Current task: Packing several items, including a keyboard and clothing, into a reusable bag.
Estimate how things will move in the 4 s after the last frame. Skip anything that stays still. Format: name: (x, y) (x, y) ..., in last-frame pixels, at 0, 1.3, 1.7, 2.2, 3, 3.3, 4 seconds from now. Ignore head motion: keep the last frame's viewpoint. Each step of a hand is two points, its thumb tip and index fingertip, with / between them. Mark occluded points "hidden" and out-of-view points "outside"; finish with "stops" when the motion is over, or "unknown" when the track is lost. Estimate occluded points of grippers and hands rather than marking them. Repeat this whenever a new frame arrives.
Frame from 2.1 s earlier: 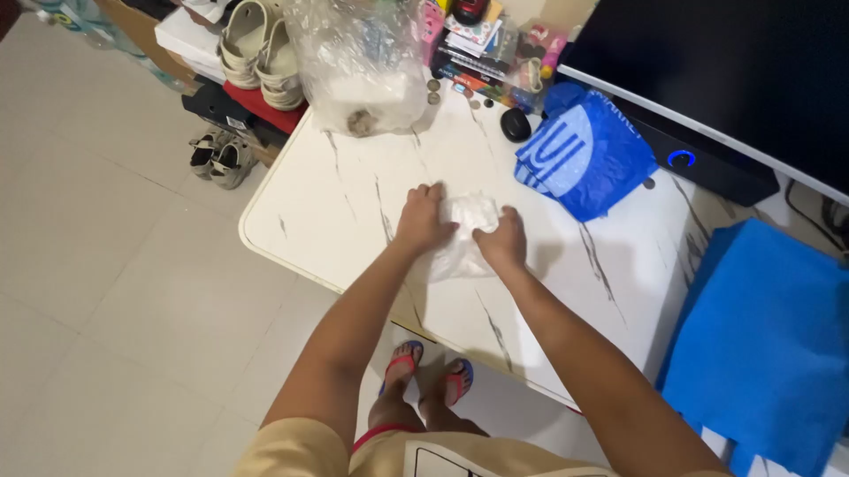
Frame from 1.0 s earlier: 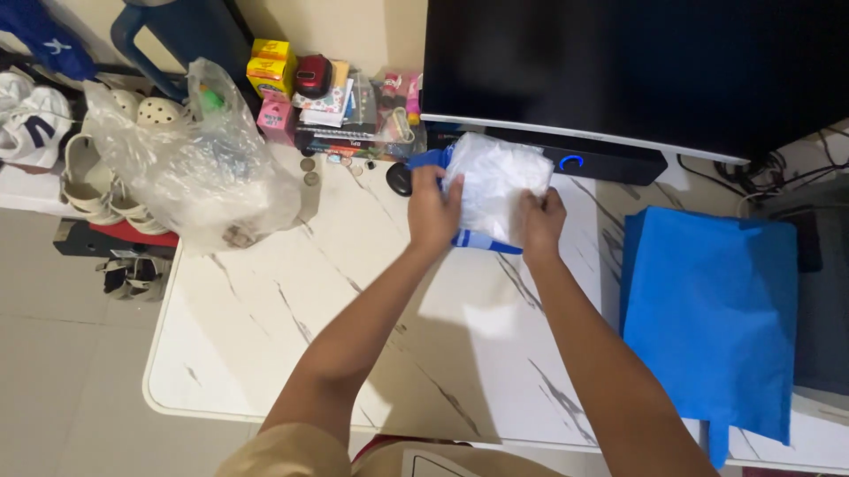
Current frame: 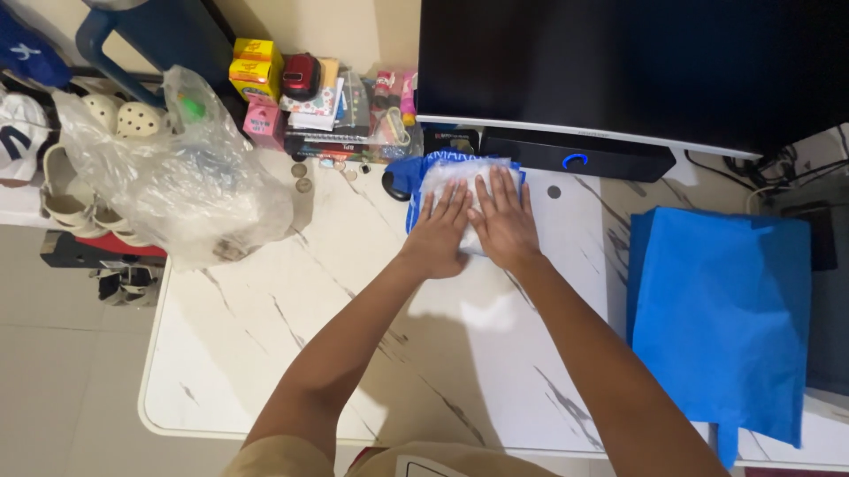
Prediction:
folded white plastic bag: (467, 201) (477, 209) (522, 425) stops
blue reusable tote bag: (720, 321) (720, 321) (706, 320) (687, 297) (735, 360) (756, 409) (712, 385)
left hand: (458, 252)/(469, 191) (466, 217)/(464, 183) (472, 215)/(470, 187) (503, 269)/(503, 247) (592, 254)/(585, 271) (605, 281)/(599, 302) (615, 312)/(626, 325)
right hand: (470, 211)/(479, 177) (504, 217)/(498, 191) (752, 326)/(766, 316) (748, 369)/(758, 368) outside outside (825, 392)/(824, 411)

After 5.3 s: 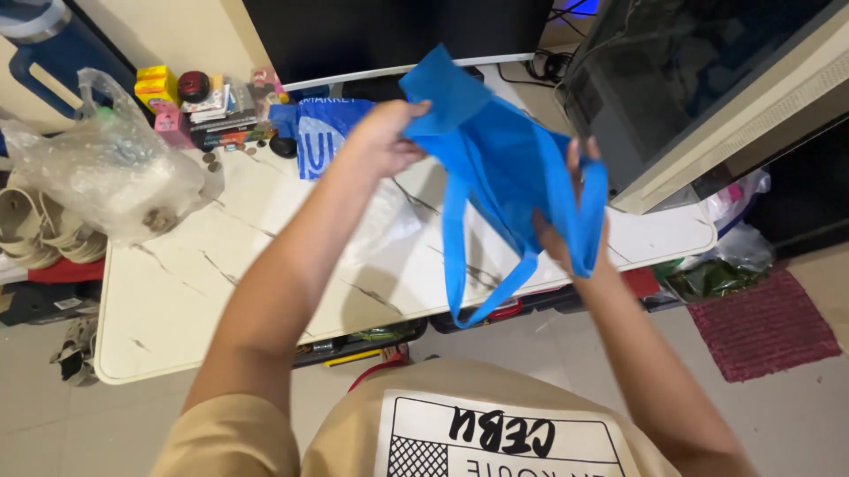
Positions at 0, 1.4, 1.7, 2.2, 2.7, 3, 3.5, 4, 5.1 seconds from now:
blue reusable tote bag: (501, 156) (386, 165) (267, 166) outside outside outside outside outside outside
clear plastic bag with scraps: (117, 170) (117, 170) (117, 170) (117, 170) (117, 170) (117, 170) (180, 177) (235, 197) (270, 219)
left hand: (427, 100)/(435, 106) (268, 151)/(294, 149) (191, 178)/(224, 171) outside outside outside outside outside outside
right hand: (546, 206)/(563, 172) (480, 147)/(456, 69) (344, 129)/(286, 54) (53, 115)/(12, 110) (40, 123)/(4, 112) (188, 77)/(188, 59) (155, 112)/(142, 114) (191, 151)/(173, 115) (234, 192)/(236, 182)

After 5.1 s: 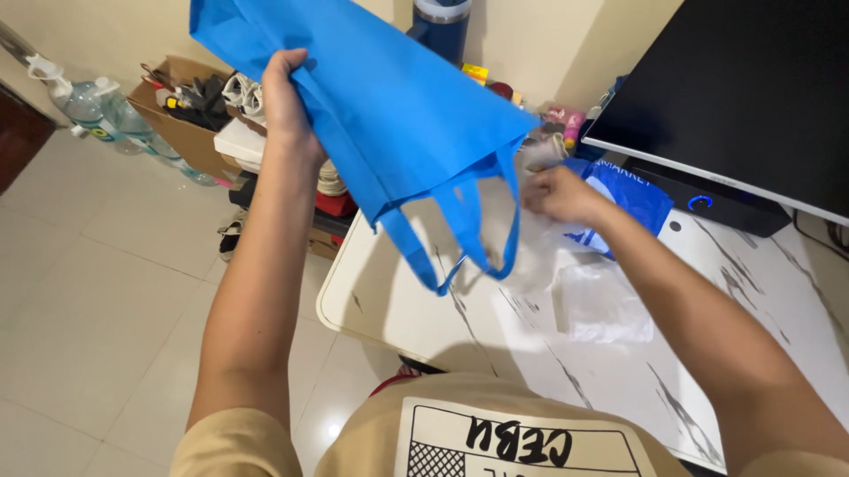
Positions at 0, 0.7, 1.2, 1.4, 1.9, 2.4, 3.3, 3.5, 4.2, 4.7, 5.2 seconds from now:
blue reusable tote bag: (378, 103) (387, 117) (365, 134) (350, 135) (335, 145) (364, 139) (388, 132) (395, 127) (413, 158) (412, 161) (404, 171)
clear plastic bag with scraps: (524, 238) (504, 261) (492, 251) (513, 245) (500, 255) (486, 198) (521, 228) (524, 221) (535, 232) (541, 232) (496, 261)
left hand: (298, 49)/(328, 43) (310, 57)/(336, 57) (309, 81)/(328, 86) (279, 84)/(301, 83) (266, 106)/(282, 96) (324, 96)/(337, 97) (341, 96)/(354, 93) (358, 95)/(372, 97) (381, 131)/(387, 135) (374, 136)/(386, 135) (339, 156)/(358, 145)
right hand: (527, 208)/(523, 196) (469, 233)/(458, 187) (491, 212)/(477, 199) (510, 189)/(500, 183) (451, 237)/(461, 201) (438, 250)/(434, 237) (511, 235)/(492, 225) (502, 249)/(496, 245) (557, 224)/(560, 198) (545, 220)/(557, 233) (526, 218)/(532, 238)

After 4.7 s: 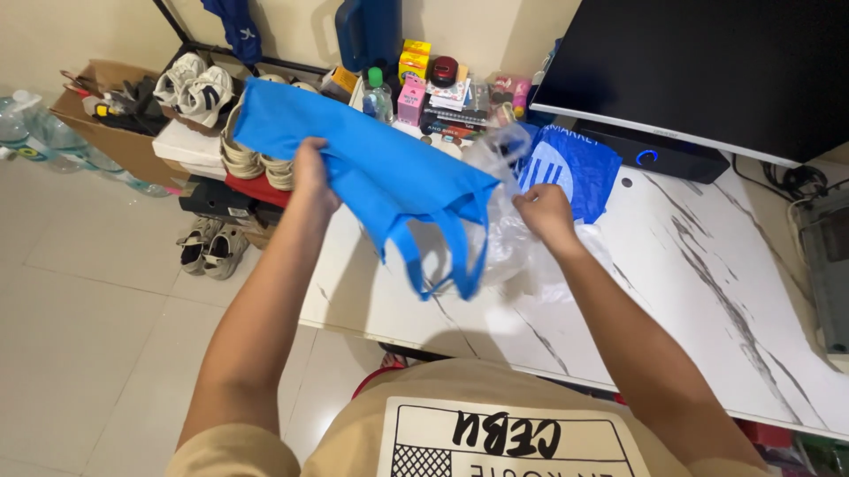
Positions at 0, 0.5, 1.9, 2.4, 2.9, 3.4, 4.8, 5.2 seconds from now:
blue reusable tote bag: (369, 159) (360, 171) (382, 130) (454, 104) (491, 119) (540, 128) (528, 140) (536, 133)
clear plastic bag with scraps: (504, 219) (463, 254) (490, 257) (499, 250) (477, 252) (472, 244) (446, 210) (432, 187)
left hand: (326, 137)/(339, 134) (289, 163)/(310, 149) (354, 137)/(374, 120) (453, 96)/(480, 115) (508, 91)/(496, 55) (556, 99)/(551, 50) (451, 211)/(415, 179) (437, 220)/(400, 184)
right hand: (511, 205)/(524, 216) (490, 206)/(499, 225) (486, 213)/(474, 209) (498, 208)/(487, 214) (524, 216)/(514, 202) (528, 202)/(507, 192) (597, 131)/(577, 145) (621, 118)/(594, 117)

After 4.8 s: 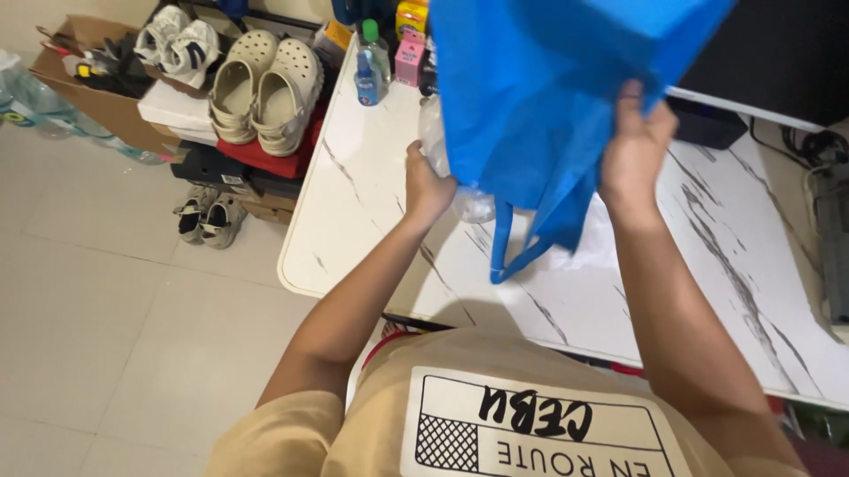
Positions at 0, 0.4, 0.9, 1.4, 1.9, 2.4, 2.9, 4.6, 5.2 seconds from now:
blue reusable tote bag: (550, 93) (560, 85) (559, 77) (589, 79) (588, 70) (582, 67) (577, 61) (381, 54) (373, 69)
clear plastic bag with scraps: (451, 172) (436, 147) (423, 155) (442, 161) (433, 165) (423, 175) (418, 172) (304, 163) (310, 160)
left hand: (456, 174)/(417, 138) (442, 184)/(401, 144) (436, 206)/(378, 164) (422, 170)/(424, 171) (418, 166)/(424, 163) (417, 211)/(418, 196) (376, 170)/(385, 161) (291, 138)/(293, 137) (310, 141)/(319, 143)
right hand: (632, 83)/(607, 98) (662, 66)/(629, 66) (665, 39)/(637, 42) (702, 48)/(671, 33) (700, 44)/(670, 30) (710, 32)/(676, 14) (704, 24)/(672, 14) (501, 44)/(493, 40) outside

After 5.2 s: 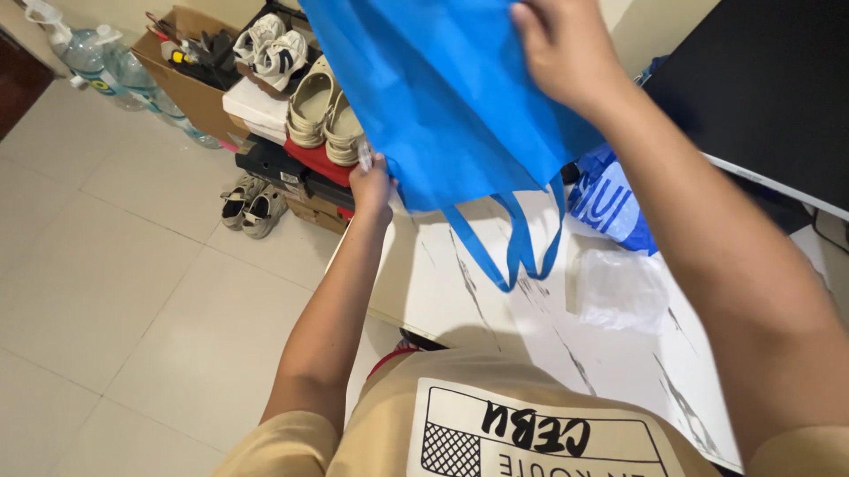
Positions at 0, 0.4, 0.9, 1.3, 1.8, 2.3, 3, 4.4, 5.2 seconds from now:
blue reusable tote bag: (458, 99) (474, 93) (495, 85) (514, 105) (533, 110) (566, 124) (582, 148) (562, 180) (564, 184)
clear plastic bag with scraps: (378, 170) (394, 170) (412, 160) (408, 172) (410, 171) (382, 183) (407, 151) (372, 150) (377, 160)
left hand: (382, 153)/(389, 157) (400, 169)/(407, 176) (415, 156)/(410, 151) (483, 195)/(473, 152) (491, 165)/(496, 157) (499, 116)/(500, 109) (524, 97)/(522, 82) (488, 106)/(482, 84) (481, 106)/(480, 86)

